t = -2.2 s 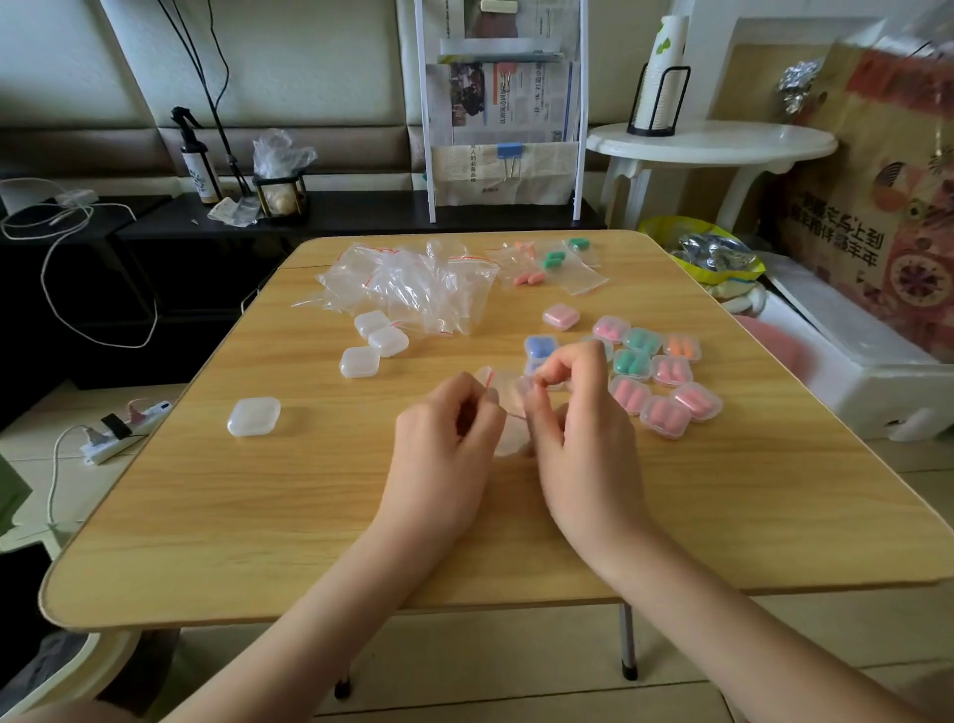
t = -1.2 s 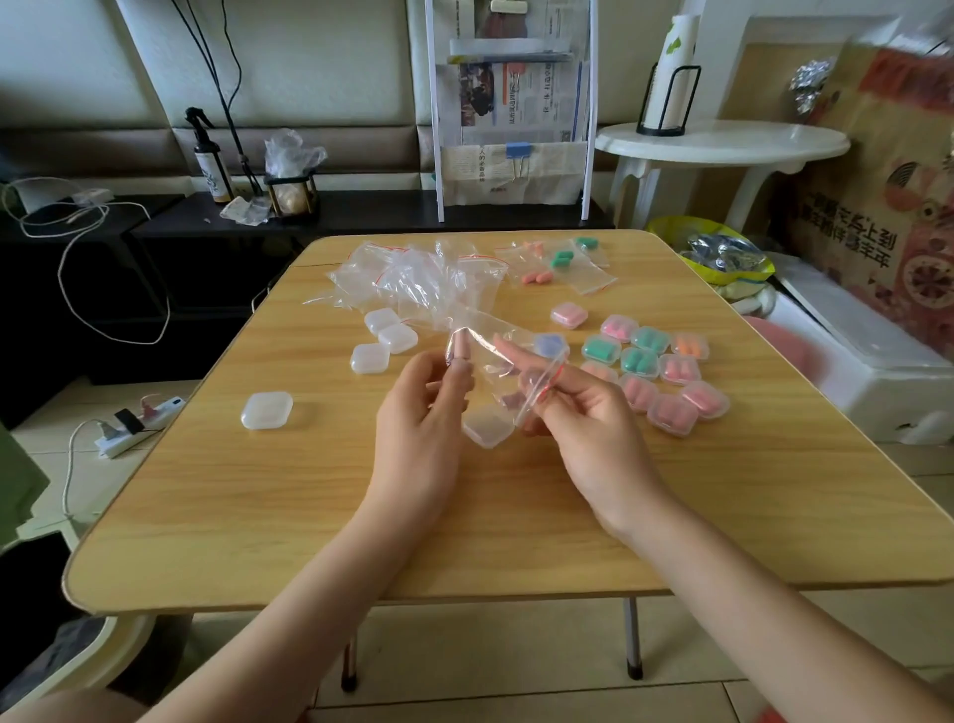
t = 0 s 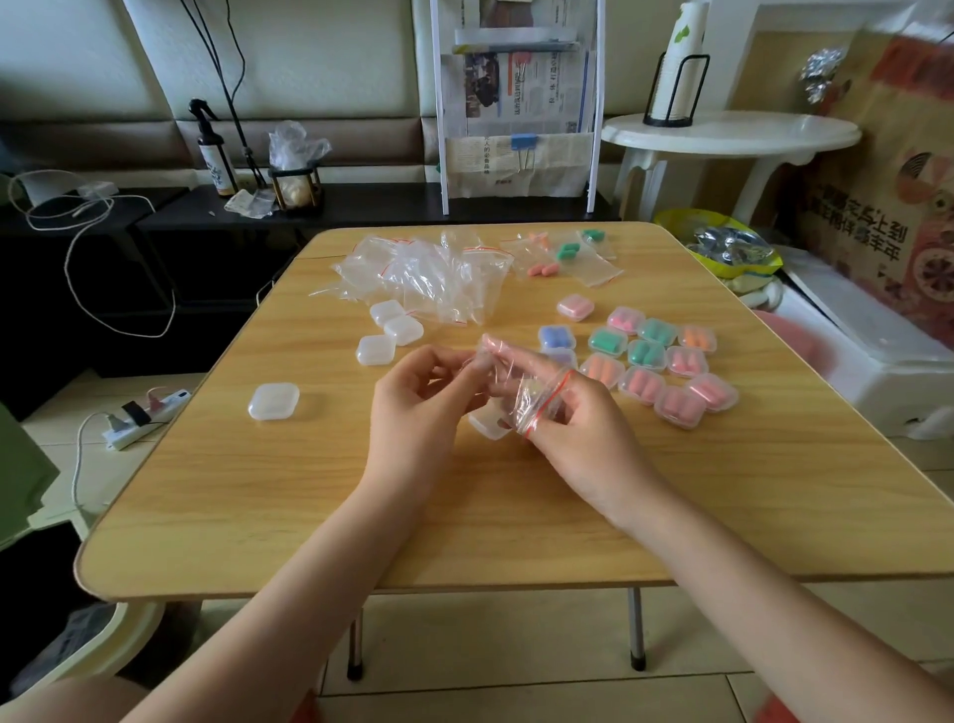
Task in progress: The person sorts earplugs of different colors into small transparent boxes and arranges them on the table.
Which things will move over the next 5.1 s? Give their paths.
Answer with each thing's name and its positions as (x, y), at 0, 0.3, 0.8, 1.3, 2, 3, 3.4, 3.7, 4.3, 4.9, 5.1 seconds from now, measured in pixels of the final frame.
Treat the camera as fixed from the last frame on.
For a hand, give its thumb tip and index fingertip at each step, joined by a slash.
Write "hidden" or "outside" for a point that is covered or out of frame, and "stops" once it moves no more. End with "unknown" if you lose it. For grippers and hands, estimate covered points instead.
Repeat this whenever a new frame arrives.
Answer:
small clear plastic box (pink earplugs): (489, 419) (489, 419) (489, 419) (489, 419) (489, 419) (489, 419) (475, 399) (484, 399) (503, 397) stops
clear zip bag (pink earplugs): (522, 382) (511, 387) (518, 384) (497, 382) (431, 362) (433, 232) stops
left hand: (486, 360)/(482, 369) (474, 365)/(467, 366) (463, 355)/(462, 364) (442, 350)/(446, 359) (358, 348)/(345, 341) (502, 392)/(494, 325) (484, 420)/(490, 358) (486, 415)/(498, 348) (514, 419)/(510, 359) (513, 420)/(498, 383) (507, 423)/(490, 390)
right hand: (498, 406)/(486, 339) (485, 395)/(483, 351) (508, 394)/(492, 358) (503, 408)/(500, 368) (519, 379)/(516, 379) (547, 370)/(525, 360) (547, 382)/(526, 390) (485, 389)/(494, 396) (521, 385)/(538, 435) (515, 367)/(534, 429) (513, 365)/(531, 432)

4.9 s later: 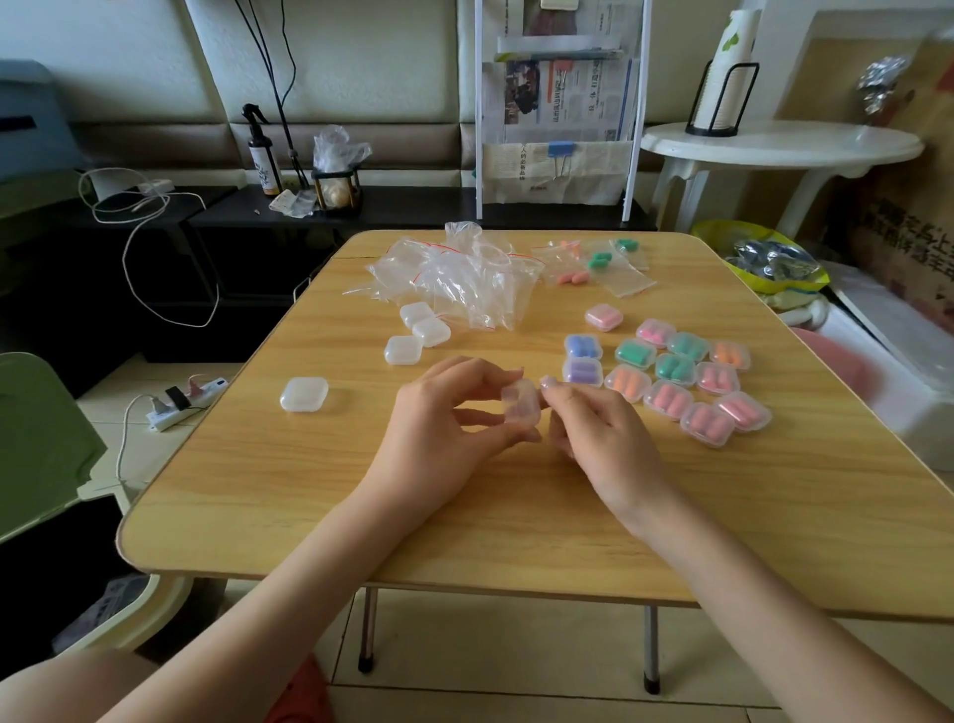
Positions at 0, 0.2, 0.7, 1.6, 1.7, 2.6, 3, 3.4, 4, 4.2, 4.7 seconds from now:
small clear plastic box (pink earplugs): (520, 402) (519, 403) (523, 411) (487, 406) (490, 409) (510, 412) (511, 415) (512, 404) (498, 412) (499, 417) (502, 422)
left hand: (532, 427)/(519, 389) (526, 430)/(512, 396) (532, 437)/(517, 400) (478, 356)/(511, 352) (487, 363)/(519, 358) (506, 398)/(551, 395) (519, 413)/(555, 405) (518, 437)/(551, 400) (503, 433)/(490, 372) (510, 440)/(498, 385) (513, 432)/(517, 369)
right hand: (537, 374)/(554, 438) (535, 373)/(550, 440) (535, 380)/(533, 441) (558, 381)/(558, 373) (550, 384)/(554, 376) (504, 417)/(504, 414) (505, 420)/(510, 410) (528, 390)/(515, 384) (529, 397)/(504, 373) (536, 400)/(529, 375) (512, 419)/(505, 406)

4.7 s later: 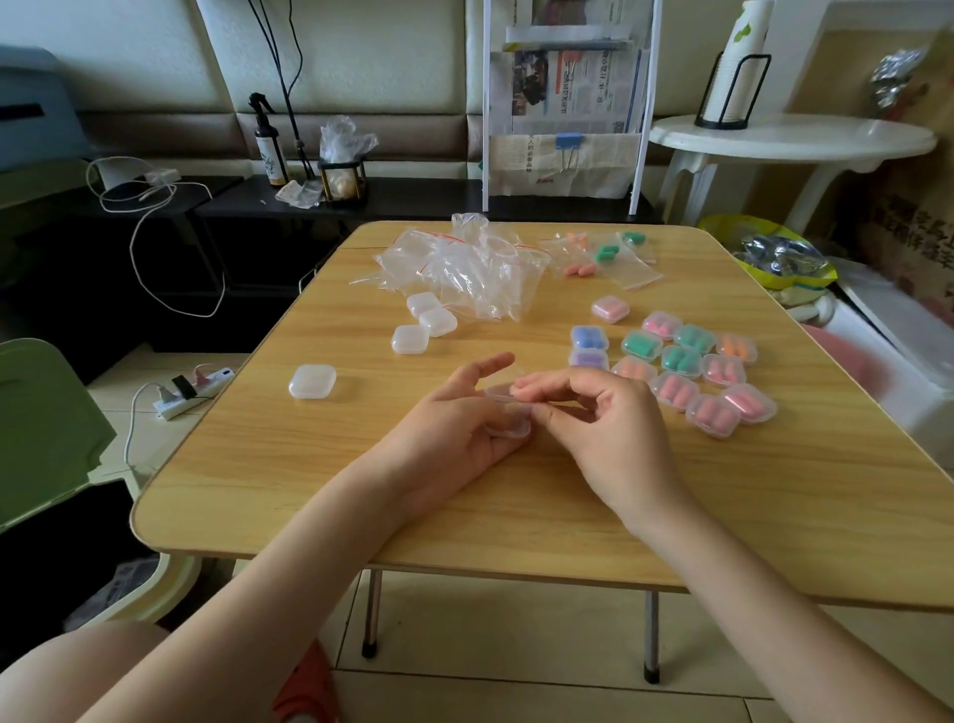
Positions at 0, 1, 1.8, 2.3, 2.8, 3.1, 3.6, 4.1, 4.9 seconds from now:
small clear plastic box (pink earplugs): (508, 411) (495, 396) (524, 384) (553, 389) (649, 334) (782, 375) (781, 385) hidden hidden
clear zip bag (green earplugs): (629, 267) (629, 267) (629, 267) (629, 267) (629, 267) (629, 267) (629, 267) (629, 267) (602, 259)
pair of pale pink earplugs: (510, 422) (495, 399) (524, 385) (553, 390) (649, 335) (782, 377) (781, 385) hidden hidden
left hand: (519, 420)/(524, 359) (475, 381)/(507, 334) (530, 392)/(518, 370) (521, 405)/(535, 354) (533, 420)/(559, 376) (534, 426)/(571, 398) (532, 425)/(571, 409) (443, 367)/(473, 364) (379, 386)/(409, 343)
right hand: (519, 407)/(513, 395) (506, 395)/(504, 384) (521, 395)/(515, 381) (538, 387)/(541, 381) (645, 346)/(634, 331) (783, 385)/(770, 357) (799, 392)/(762, 355) (733, 355)/(684, 336) (620, 296)/(614, 295)

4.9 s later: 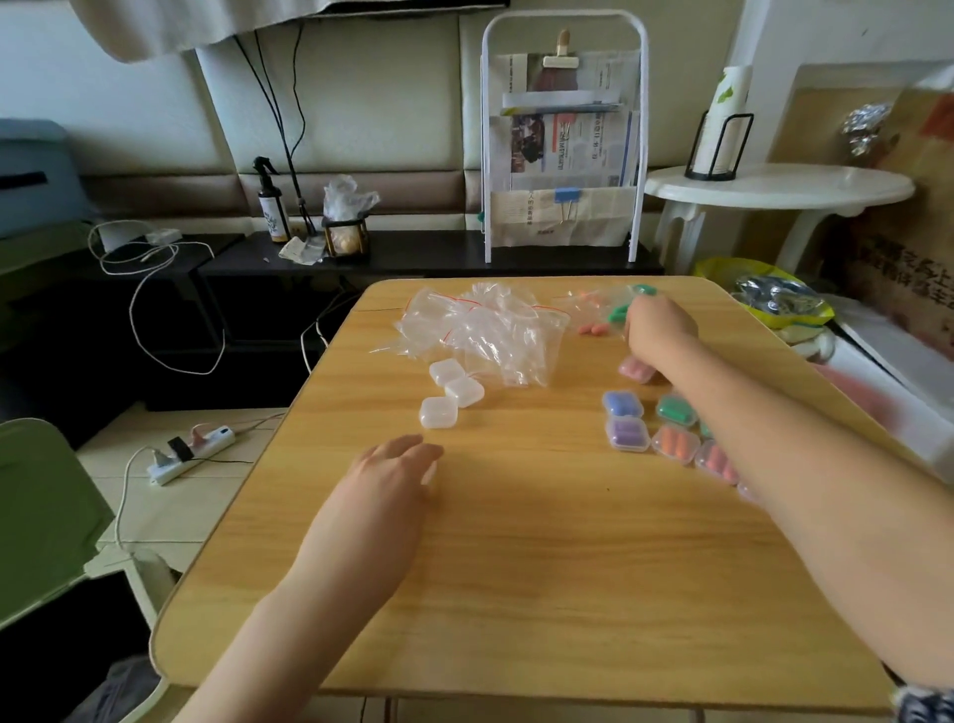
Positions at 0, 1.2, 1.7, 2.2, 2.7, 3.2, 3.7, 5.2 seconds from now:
clear zip bag (green earplugs): (622, 316) (640, 415) (638, 453) (631, 476) (631, 483) (647, 481) (641, 431) (630, 466)
green foam earplug: (620, 312) hidden hidden hidden hidden hidden (610, 439) (615, 469)
green foam earplug: (616, 318) hidden hidden hidden hidden hidden (601, 455) (608, 478)
left hand: (417, 471)/(444, 421) (628, 442)/(643, 455) (622, 453)/(630, 472) (619, 458)/(612, 509) (596, 489)/(593, 507) (633, 471)/(617, 500) (567, 426)/(578, 439) (603, 443)/(562, 455)
right hand: (643, 353)/(637, 352) (637, 466)/(641, 420) (639, 461)/(642, 461) (626, 470)/(642, 502) (642, 469)/(644, 484) (636, 485)/(607, 485) (649, 441)/(621, 409) (615, 483)/(600, 444)

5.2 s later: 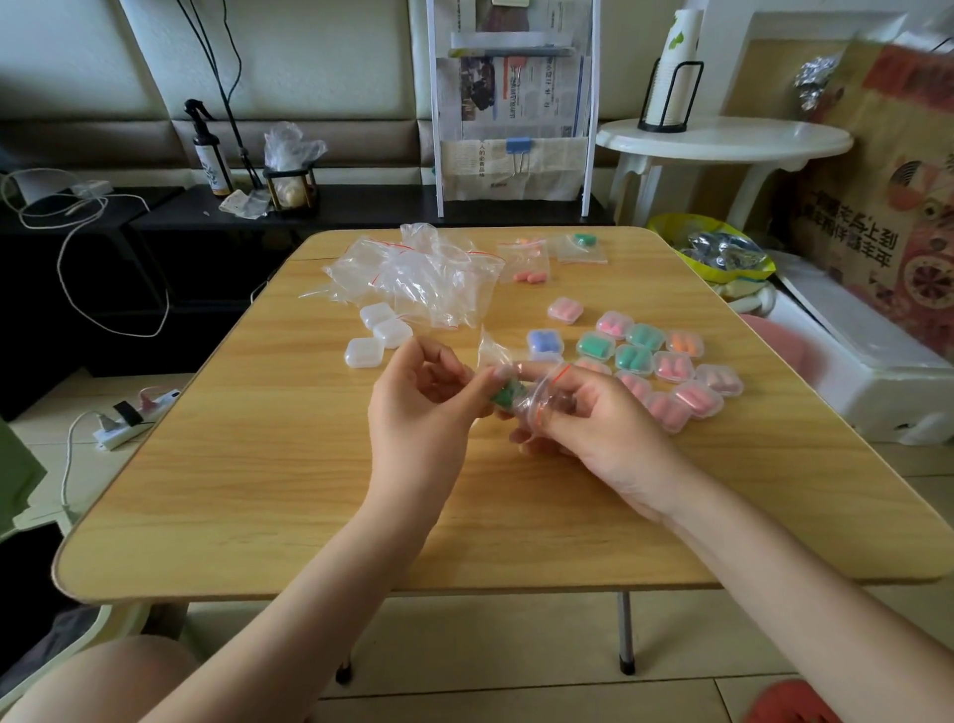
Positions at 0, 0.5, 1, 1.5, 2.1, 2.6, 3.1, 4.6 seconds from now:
small clear plastic box (green earplugs): (452, 408) (452, 408) (452, 408) (452, 408) (452, 408) (452, 408) (454, 418) (480, 399)
clear zip bag (green earplugs): (517, 383) (525, 370) (518, 376) (494, 351) (413, 276) (409, 280) (390, 303) (390, 303)
green foam earplug: (510, 391) (525, 370) (529, 387) (551, 347) (586, 367) (570, 389) (568, 407) (549, 404)
green foam earplug: (502, 398) (521, 387) (512, 388) (573, 349) (598, 356) (594, 370) (580, 386) (562, 413)
left hand: (501, 367)/(461, 379) (498, 379)/(464, 359) (485, 365)/(456, 366) (447, 352)/(436, 332) (406, 295)/(377, 257) (393, 305)/(394, 289) (473, 434)/(481, 385) (496, 396)/(473, 394)
right hand: (515, 406)/(499, 368) (543, 379)/(513, 363) (519, 401)/(505, 379) (552, 356)/(539, 341) (590, 357)/(575, 355) (576, 375)/(565, 382) (585, 403)/(560, 407) (493, 408)/(493, 390)

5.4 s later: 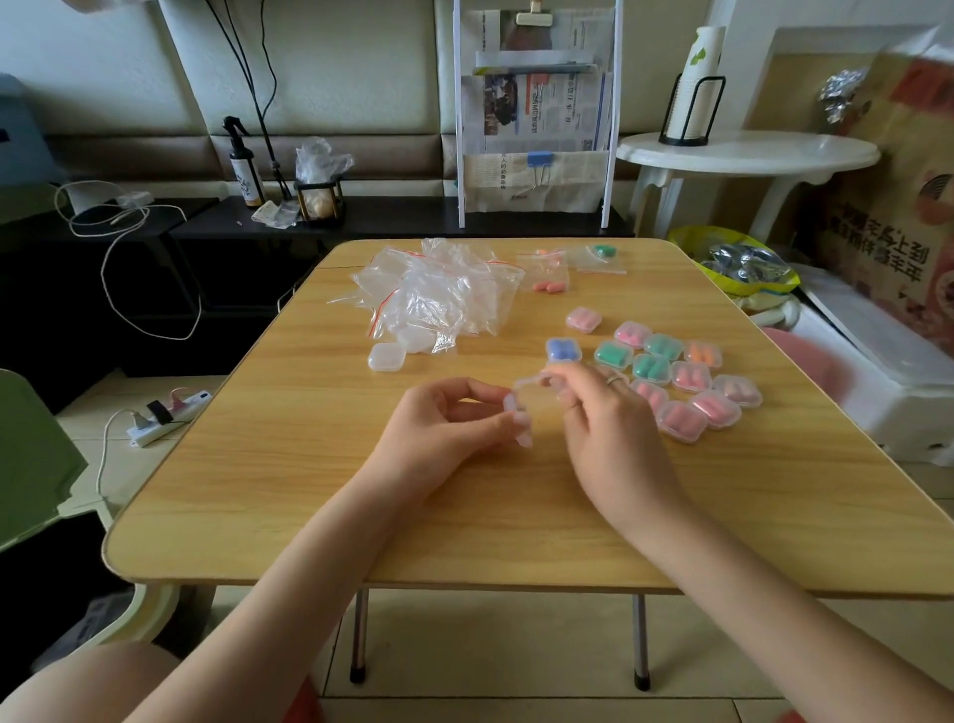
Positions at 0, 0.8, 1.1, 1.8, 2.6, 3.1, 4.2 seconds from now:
green foam earplug: hidden (535, 408) (524, 421) (514, 410) (493, 405) (499, 408) (502, 412)
green foam earplug: hidden (576, 399) (574, 403) (560, 400) (520, 399) (513, 406) (514, 411)
left hand: (527, 420)/(516, 411) (526, 435)/(522, 381) (530, 433)/(528, 385) (508, 397)/(518, 392) (490, 414)/(521, 386) (499, 415)/(519, 382) (488, 376)/(494, 381)
right hand: (560, 392)/(540, 374) (532, 386)/(540, 396) (519, 400)/(522, 408) (560, 379)/(511, 395) (524, 407)/(515, 388) (541, 382)/(533, 360) (537, 386)/(524, 359)

